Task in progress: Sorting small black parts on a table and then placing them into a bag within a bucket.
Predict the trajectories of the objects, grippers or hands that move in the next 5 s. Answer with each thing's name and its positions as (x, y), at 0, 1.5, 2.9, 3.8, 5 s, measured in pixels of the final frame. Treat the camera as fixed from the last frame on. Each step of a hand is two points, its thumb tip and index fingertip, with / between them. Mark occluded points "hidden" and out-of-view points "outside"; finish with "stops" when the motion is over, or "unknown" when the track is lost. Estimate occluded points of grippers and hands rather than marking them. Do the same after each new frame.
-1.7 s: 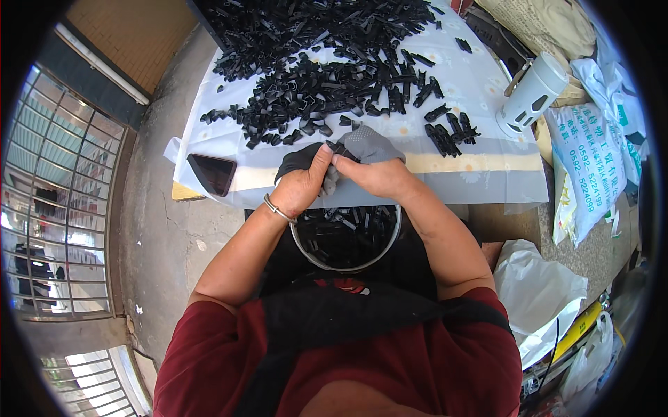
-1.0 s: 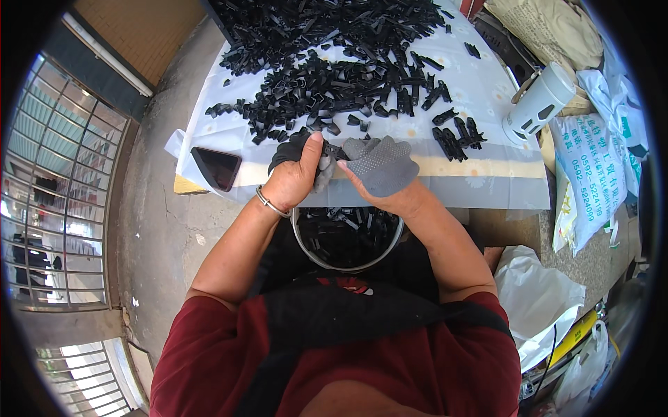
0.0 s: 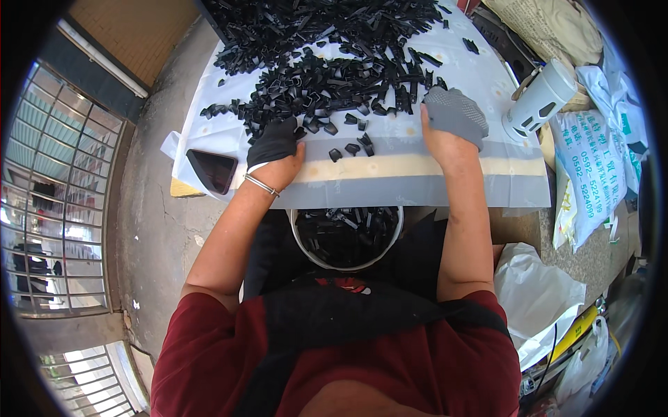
black plastic clip: hidden (339, 194) (335, 160) hidden hidden
left hand: (299, 140)/(294, 123) (347, 207)/(358, 172) (325, 146)/(327, 167) (338, 159)/(333, 141) (327, 144)/(326, 135)
right hand: (426, 106)/(433, 102) (349, 206)/(336, 185) (339, 176)/(343, 167) (400, 107)/(406, 103) (369, 120)/(374, 102)

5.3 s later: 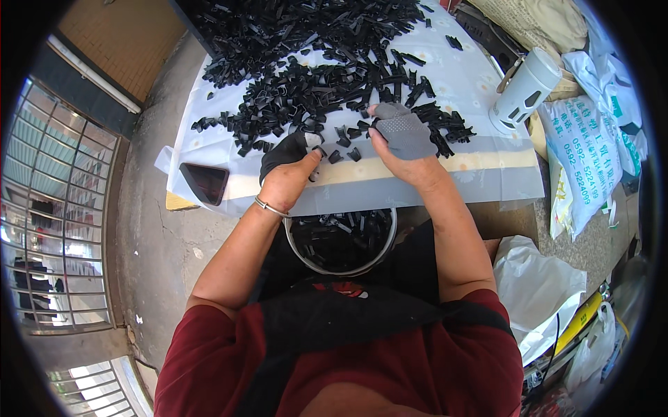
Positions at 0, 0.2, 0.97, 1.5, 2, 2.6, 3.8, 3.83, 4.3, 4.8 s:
black plastic clip: (366, 126) (357, 125) (340, 155) (335, 159) stops
left hand: (317, 153)/(318, 142) (322, 153)/(324, 143) (324, 155)/(326, 154) (321, 154)/(327, 158) stops
right hand: (374, 130)/(375, 112) (372, 137)/(371, 126) (345, 165)/(346, 146) (339, 169)/(336, 146) (338, 169)/(341, 150) (338, 171)/(344, 155) (341, 171)/(344, 157) (340, 171)/(343, 157) (334, 175)/(341, 155) (336, 175)/(340, 156)

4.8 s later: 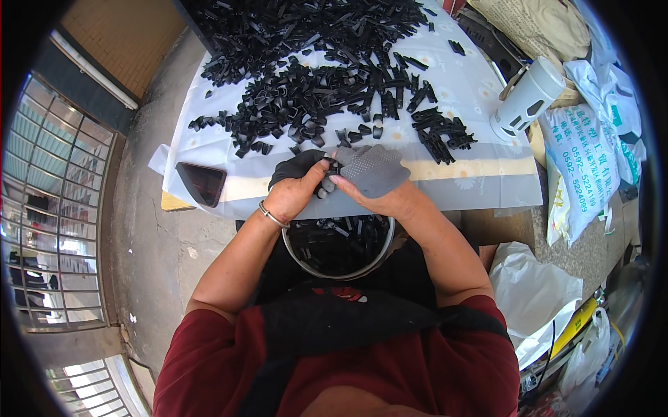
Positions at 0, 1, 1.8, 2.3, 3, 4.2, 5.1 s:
black plastic clip: (334, 167) (334, 170) (335, 164) (334, 161) (321, 193) hidden hidden
left hand: (325, 162)/(328, 162) (325, 166)/(329, 165) (323, 168)/(325, 167) (306, 152)/(322, 164) (314, 174)/(312, 187) (290, 152)/(288, 143) (319, 158)/(314, 151)
right hand: (335, 179)/(340, 159) (338, 182)/(336, 157) (336, 175)/(337, 151) (337, 176)/(341, 154) (321, 205)/(328, 192) (420, 137)/(428, 133) (353, 157)/(356, 142)

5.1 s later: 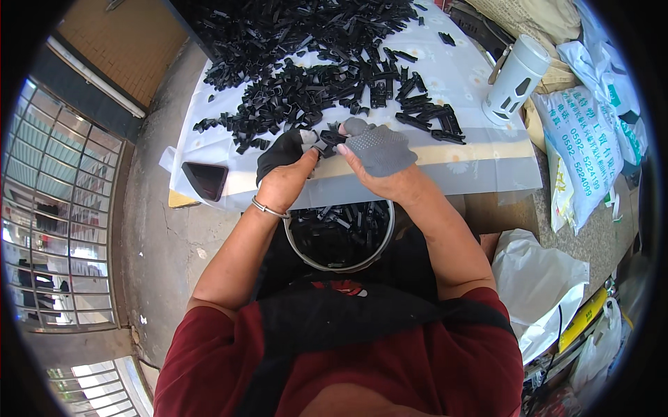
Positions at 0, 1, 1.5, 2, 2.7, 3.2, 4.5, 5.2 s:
black plastic clip: (333, 137) (328, 150) (303, 192) hidden hidden hidden hidden hidden
bunch of assembled black clips: (431, 118) (431, 118) (431, 118) (431, 118) (430, 107) (422, 106) (363, 161) hidden
left hand: (314, 151)/(311, 145) (317, 138)/(335, 144) (289, 128)/(308, 139) (289, 135)/(298, 148) (279, 138)/(294, 151) (282, 137)/(297, 150) (271, 130)/(290, 139) (272, 135)/(291, 146)
right hand: (344, 146)/(347, 132) (328, 165)/(335, 144) (312, 205)/(319, 190) (412, 122)/(417, 119) (445, 127)/(455, 126) (418, 111)/(433, 96) (370, 176)/(369, 146) (382, 124)/(391, 114)

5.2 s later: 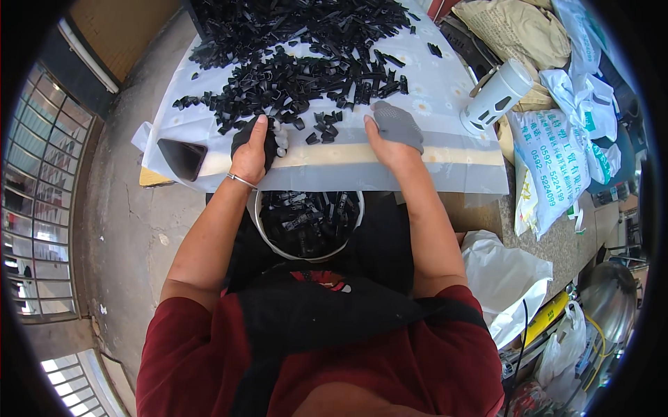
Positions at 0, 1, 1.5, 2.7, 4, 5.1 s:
empty white woven sack: (579, 99) (579, 99) (579, 99) (579, 99) (584, 99) (291, 47)
left hand: (259, 115)/(274, 129) (289, 166)/(298, 175) (312, 190)/(313, 194) (302, 212)/(294, 209) (334, 171)/(330, 160) (88, 92)/(118, 80)
right hand: (368, 118)/(376, 110) (334, 198)/(332, 183) (324, 208)/(329, 191) (521, 159)/(526, 159) (580, 129)/(580, 131) unknown

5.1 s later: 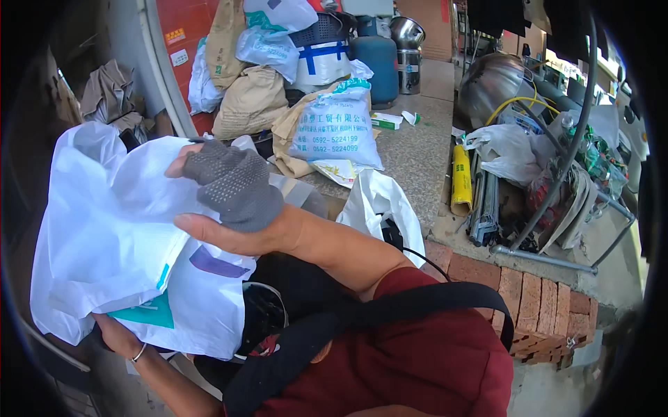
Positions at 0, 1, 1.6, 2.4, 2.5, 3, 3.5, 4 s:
empty white woven sack: (141, 240) (163, 350) (295, 127) (383, 168) (381, 166) (353, 148) (342, 153) (342, 153)
left hand: (88, 304)/(95, 304) (140, 411)/(124, 406) (251, 214)/(249, 193) (275, 240)/(273, 237) stops
right hand: (183, 225)/(175, 173) (206, 287)/(208, 287) (309, 160)/(318, 134) (383, 193)/(383, 186) (385, 191)/(383, 182) (354, 125)/(353, 119) (305, 119)/(311, 107) (333, 110)/(345, 108)

